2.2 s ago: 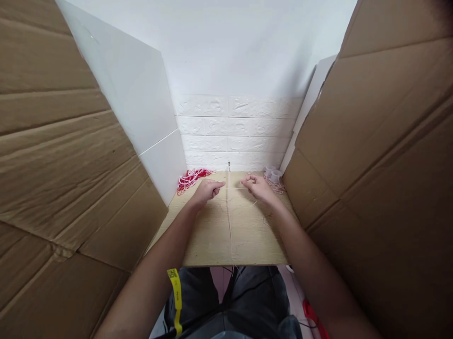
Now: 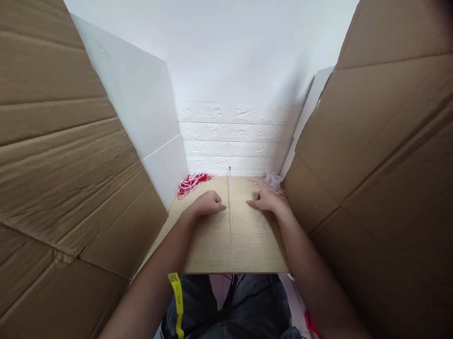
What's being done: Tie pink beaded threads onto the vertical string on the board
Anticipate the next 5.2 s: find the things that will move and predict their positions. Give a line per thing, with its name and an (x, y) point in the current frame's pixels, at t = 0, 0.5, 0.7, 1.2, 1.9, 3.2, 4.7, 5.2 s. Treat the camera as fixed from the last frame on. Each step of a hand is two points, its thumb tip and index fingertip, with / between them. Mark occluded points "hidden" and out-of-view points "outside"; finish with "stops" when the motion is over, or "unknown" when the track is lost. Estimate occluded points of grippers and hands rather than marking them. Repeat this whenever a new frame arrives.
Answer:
left hand: (225, 208)/(214, 209) (228, 202)/(220, 206) (235, 203)/(235, 204) (242, 211)/(248, 202) (237, 200)/(242, 199) (236, 204)/(239, 206) (230, 204)/(227, 209) (229, 206)/(226, 209)
right hand: (249, 203)/(257, 205) (256, 203)/(254, 202) (250, 198)/(245, 194) (245, 193)/(242, 189) (240, 194)/(236, 191) (235, 190)/(229, 186) (245, 214)/(246, 217) (245, 216)/(246, 219)

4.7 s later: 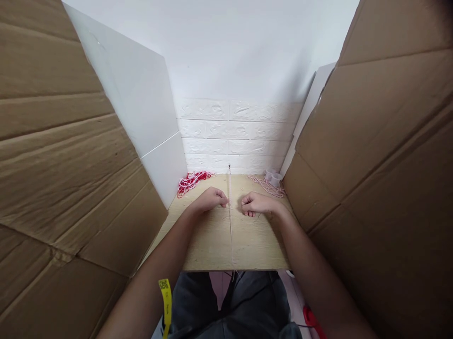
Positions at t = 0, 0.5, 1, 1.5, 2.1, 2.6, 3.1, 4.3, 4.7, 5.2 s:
pink beaded thread: (233, 207) (233, 207) (232, 207) (231, 209) (226, 206) (231, 209) (226, 206) (224, 205) (222, 205) (229, 204)
left hand: (229, 202)/(227, 207) (229, 204)/(225, 207) (228, 207)/(228, 209) (227, 214)/(229, 214) (208, 195)/(209, 194) (226, 209)/(228, 209) (209, 196)/(212, 192) (206, 194)/(205, 194) (201, 190)/(198, 187) (218, 196)/(213, 196)
right hand: (245, 212)/(246, 215) (244, 214)/(246, 217) (243, 212)/(245, 214) (239, 212)/(240, 214) (238, 213)/(239, 215) (238, 213)/(238, 214) (237, 212)/(239, 214) (237, 211)/(238, 212) (238, 212)/(236, 211) (245, 202)/(241, 201)

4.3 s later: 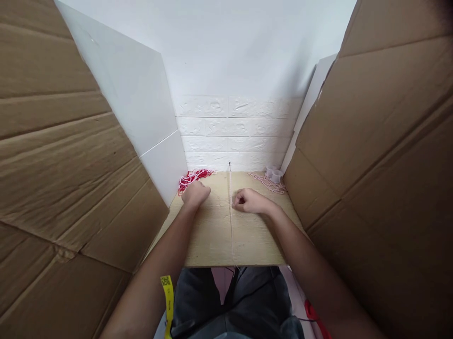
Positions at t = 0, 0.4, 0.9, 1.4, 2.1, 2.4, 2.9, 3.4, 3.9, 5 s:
left hand: (207, 192)/(205, 192) (201, 188)/(199, 185) (218, 194)/(214, 194) (218, 193)/(214, 194) (218, 193)/(214, 194) (218, 193)/(214, 194) (218, 193)/(215, 194) (221, 201)/(221, 199) (223, 209)/(223, 209) (222, 209)/(222, 210)
right hand: (238, 207)/(239, 209) (238, 208)/(237, 208) (245, 199)/(241, 198) (238, 192)/(241, 197) (242, 192)/(247, 200) (240, 190)/(245, 199) (242, 191)/(247, 200) (238, 193)/(244, 202) (242, 201)/(246, 205) (247, 209)/(247, 207)

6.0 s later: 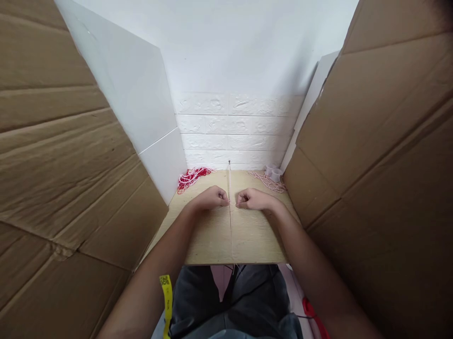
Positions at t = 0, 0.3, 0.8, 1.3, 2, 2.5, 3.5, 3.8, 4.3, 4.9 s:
left hand: (229, 205)/(227, 206) (228, 208)/(226, 209) (229, 209)/(225, 210) (230, 204)/(227, 207) (227, 205)/(226, 207) (227, 204)/(226, 207) (223, 203)/(219, 204) (223, 203)/(218, 203) (224, 205)/(221, 206) (227, 201)/(225, 204)
right hand: (241, 207)/(241, 208) (240, 208)/(241, 208) (241, 206)/(241, 207) (238, 208)/(237, 207) (238, 208)/(236, 207) (235, 207)/(234, 208) (236, 203)/(242, 205) (236, 203)/(242, 204) (235, 193)/(238, 196) (232, 188)/(238, 198)

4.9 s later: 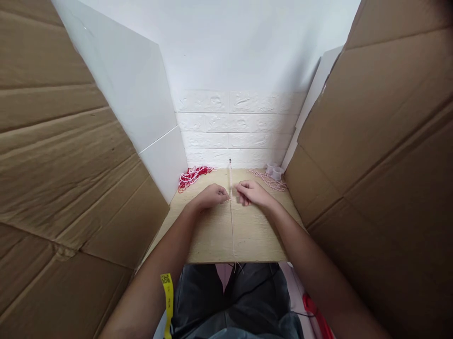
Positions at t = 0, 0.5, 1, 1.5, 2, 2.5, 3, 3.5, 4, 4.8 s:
pink beaded thread: (233, 198) (232, 196) (232, 195) (233, 194) (234, 194) (234, 192) (234, 191) (236, 189) (250, 182) (262, 193)
left hand: (227, 199)/(226, 203) (227, 202)/(227, 200) (238, 197)/(232, 195) (240, 191)/(235, 191) (235, 191)/(230, 197) (233, 188)/(230, 195) (230, 186)/(226, 193) (225, 181)/(221, 187) (224, 181)/(219, 186) (231, 197)/(219, 203)
right hand: (233, 186)/(239, 196) (238, 184)/(243, 190) (232, 188)/(236, 192) (232, 196)/(230, 181) (235, 194)/(231, 182) (236, 194)/(230, 184) (240, 193)/(232, 183) (242, 191)/(235, 181) (266, 173)/(257, 162) (283, 160)/(269, 170)

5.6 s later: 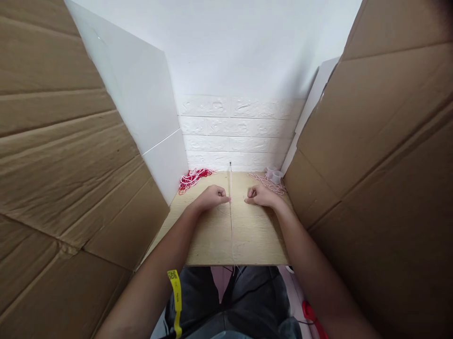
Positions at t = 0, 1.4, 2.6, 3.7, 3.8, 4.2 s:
pink beaded thread: (239, 201) (238, 201) (239, 201) (238, 202) (238, 202) (239, 210)

